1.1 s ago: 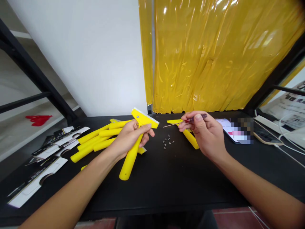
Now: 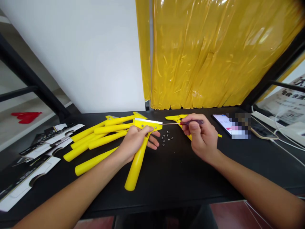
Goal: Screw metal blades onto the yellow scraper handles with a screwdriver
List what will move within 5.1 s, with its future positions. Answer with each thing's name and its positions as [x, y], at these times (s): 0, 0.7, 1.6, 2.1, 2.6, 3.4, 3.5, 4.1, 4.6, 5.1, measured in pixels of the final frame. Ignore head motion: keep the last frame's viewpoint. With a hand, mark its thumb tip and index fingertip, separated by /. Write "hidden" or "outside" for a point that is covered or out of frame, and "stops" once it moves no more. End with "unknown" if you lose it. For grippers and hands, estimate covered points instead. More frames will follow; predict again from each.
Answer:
small dark-handled screwdriver: [185, 123] [177, 128] [179, 135] [176, 129] [176, 131] [180, 127] stops
yellow scraper handle: [140, 155] [143, 161] [135, 161] [140, 164] [145, 164] [151, 160] [151, 159] [147, 162] stops
metal scraper blade: [149, 121] [151, 125] [152, 128] [153, 130] [152, 129] [156, 127] stops
left hand: [155, 128]/[157, 134] [159, 132]/[160, 141] [156, 134]/[154, 145] [156, 132]/[157, 145] [156, 132]/[160, 146] [160, 130]/[164, 142] [161, 130]/[165, 141] [162, 132]/[164, 146] stops
right hand: [191, 123]/[184, 122] [177, 127]/[175, 128] [175, 134]/[176, 138] [175, 130]/[175, 125] [178, 128]/[175, 125] [180, 124]/[177, 122] [180, 123]/[177, 122] [180, 121]/[179, 120] [178, 123]/[177, 120] [179, 122]/[178, 122]

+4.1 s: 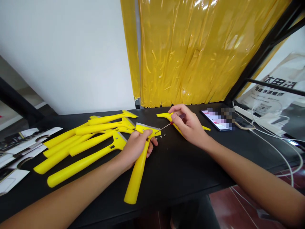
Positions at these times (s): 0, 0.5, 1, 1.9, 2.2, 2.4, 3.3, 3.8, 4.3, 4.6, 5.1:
small dark-handled screwdriver: [172, 122] [172, 123] [172, 122] [171, 119] [173, 117] [171, 119] [170, 126] [172, 127] [168, 126] [165, 124] [165, 124]
yellow scraper handle: [140, 163] [139, 162] [139, 162] [135, 155] [132, 152] [136, 158] [141, 164] [139, 163] stops
metal scraper blade: [149, 127] [149, 126] [149, 125] [148, 122] [145, 120] [152, 124] [157, 130] [161, 133] [160, 134] [159, 133] [158, 132]
left hand: [153, 130]/[156, 144] [153, 129]/[156, 143] [153, 130]/[157, 143] [153, 129]/[156, 137] [149, 127]/[150, 133] [153, 131]/[154, 134] [159, 135]/[158, 139] [159, 137]/[162, 144] [159, 138]/[161, 141] [159, 137]/[161, 141] [158, 134]/[156, 135]
right hand: [171, 116]/[170, 115] [170, 118]/[169, 116] [171, 117]/[169, 118] [171, 117]/[171, 118] [174, 118]/[173, 116] [173, 121]/[173, 118] [171, 125]/[171, 127] [173, 125]/[172, 130] [170, 125]/[167, 118] [173, 124]/[171, 115] [172, 122]/[169, 117]

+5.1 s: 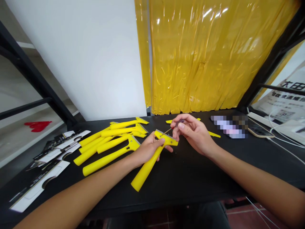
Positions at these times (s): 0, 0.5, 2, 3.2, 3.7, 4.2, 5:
yellow scraper handle: [151, 161] [151, 161] [150, 162] [151, 162] [151, 160] [148, 155] [146, 147]
metal scraper blade: [167, 135] [168, 135] [168, 136] [170, 137] [170, 136] [177, 127] [182, 131]
left hand: [167, 137]/[165, 138] [167, 138]/[165, 138] [168, 138]/[166, 139] [169, 139]/[166, 139] [169, 139]/[168, 138] [167, 137]/[166, 138] [162, 129]/[163, 133]
right hand: [179, 126]/[176, 122] [178, 127]/[177, 123] [177, 127]/[175, 123] [181, 121]/[175, 120] [170, 131]/[171, 133] [176, 125]/[181, 131] [177, 122]/[175, 122]

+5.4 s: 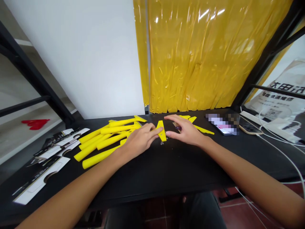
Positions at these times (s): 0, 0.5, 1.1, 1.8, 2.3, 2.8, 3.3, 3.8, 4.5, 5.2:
yellow scraper handle: [141, 137] [142, 141] [143, 141] [141, 140] [139, 136] [157, 133] [176, 127] [177, 127] [180, 122] [181, 121]
yellow scraper handle: [109, 153] [109, 153] [109, 153] [109, 153] [109, 153] [109, 153] [109, 153] [111, 152] [135, 146] [137, 148]
left hand: [158, 136]/[164, 130] [158, 141]/[162, 133] [158, 142]/[160, 130] [156, 139]/[160, 131] [154, 134]/[158, 126] [153, 121]/[154, 119] [135, 136]/[130, 135] [126, 151]/[125, 146] [155, 134]/[150, 134] [157, 134]/[151, 137]
right hand: [166, 134]/[163, 120] [166, 148]/[159, 125] [166, 146]/[160, 122] [185, 128]/[181, 112] [185, 125]/[181, 118] [160, 138]/[162, 136] [176, 128]/[182, 132] [178, 128]/[184, 130] [182, 124]/[185, 122] [176, 129]/[180, 129]

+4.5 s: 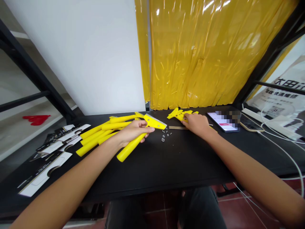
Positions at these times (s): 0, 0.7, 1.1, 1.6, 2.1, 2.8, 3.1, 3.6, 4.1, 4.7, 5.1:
small dark-handled screwdriver: hidden hidden hidden [173, 119] [172, 122] [169, 125] [172, 130] [184, 132] [183, 129] [189, 139] [176, 127]
yellow scraper handle: [137, 141] [139, 143] [141, 145] [141, 148] [141, 147] [138, 148] [138, 149] [144, 159] [146, 161] [146, 161] [144, 155]
metal scraper blade: [178, 128] [177, 126] [178, 124] [175, 121] [175, 121] [175, 121] [175, 121] [175, 121] [175, 121] [175, 121] hidden
left hand: [156, 130]/[151, 131] [158, 130]/[152, 133] [159, 129]/[152, 135] [157, 131]/[153, 138] [157, 131]/[152, 139] [158, 128]/[151, 139] [161, 132]/[152, 143] [170, 140]/[164, 153] [172, 143]/[162, 156] [172, 143]/[162, 157] [164, 132]/[157, 145]
right hand: [183, 121]/[186, 119] [177, 126]/[181, 126] [177, 119]/[180, 120] [179, 112]/[174, 116] [174, 119]/[171, 122] [171, 126]/[168, 125] [175, 131]/[172, 133] [189, 133]/[180, 129] [193, 120]/[190, 137] [198, 129]/[189, 146] [190, 110]/[186, 124]

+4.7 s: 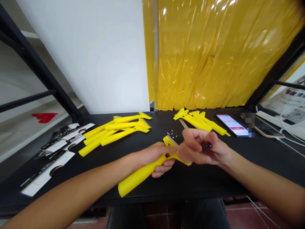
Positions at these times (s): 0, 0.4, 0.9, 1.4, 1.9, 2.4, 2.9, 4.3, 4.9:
small dark-handled screwdriver: [202, 146] [184, 130] [188, 125] [190, 128] [189, 129] [171, 122] [178, 122] [178, 120] [182, 119]
yellow scraper handle: [151, 169] [148, 162] [148, 161] [149, 161] [149, 162] [147, 156] [147, 157] [152, 148] [153, 148]
left hand: [179, 148]/[167, 162] [170, 135]/[162, 149] [170, 136]/[163, 150] [170, 136]/[163, 150] [170, 137]/[163, 151] [166, 132]/[161, 142] [166, 131]/[160, 146] [172, 128]/[165, 136] [172, 127]/[163, 139]
right hand: [214, 135]/[201, 154] [201, 111]/[196, 127] [212, 105]/[193, 125] [209, 109]/[197, 134] [200, 116]/[195, 134] [175, 107]/[174, 121] [180, 107]/[182, 119] [188, 100]/[182, 113] [190, 100]/[183, 113]

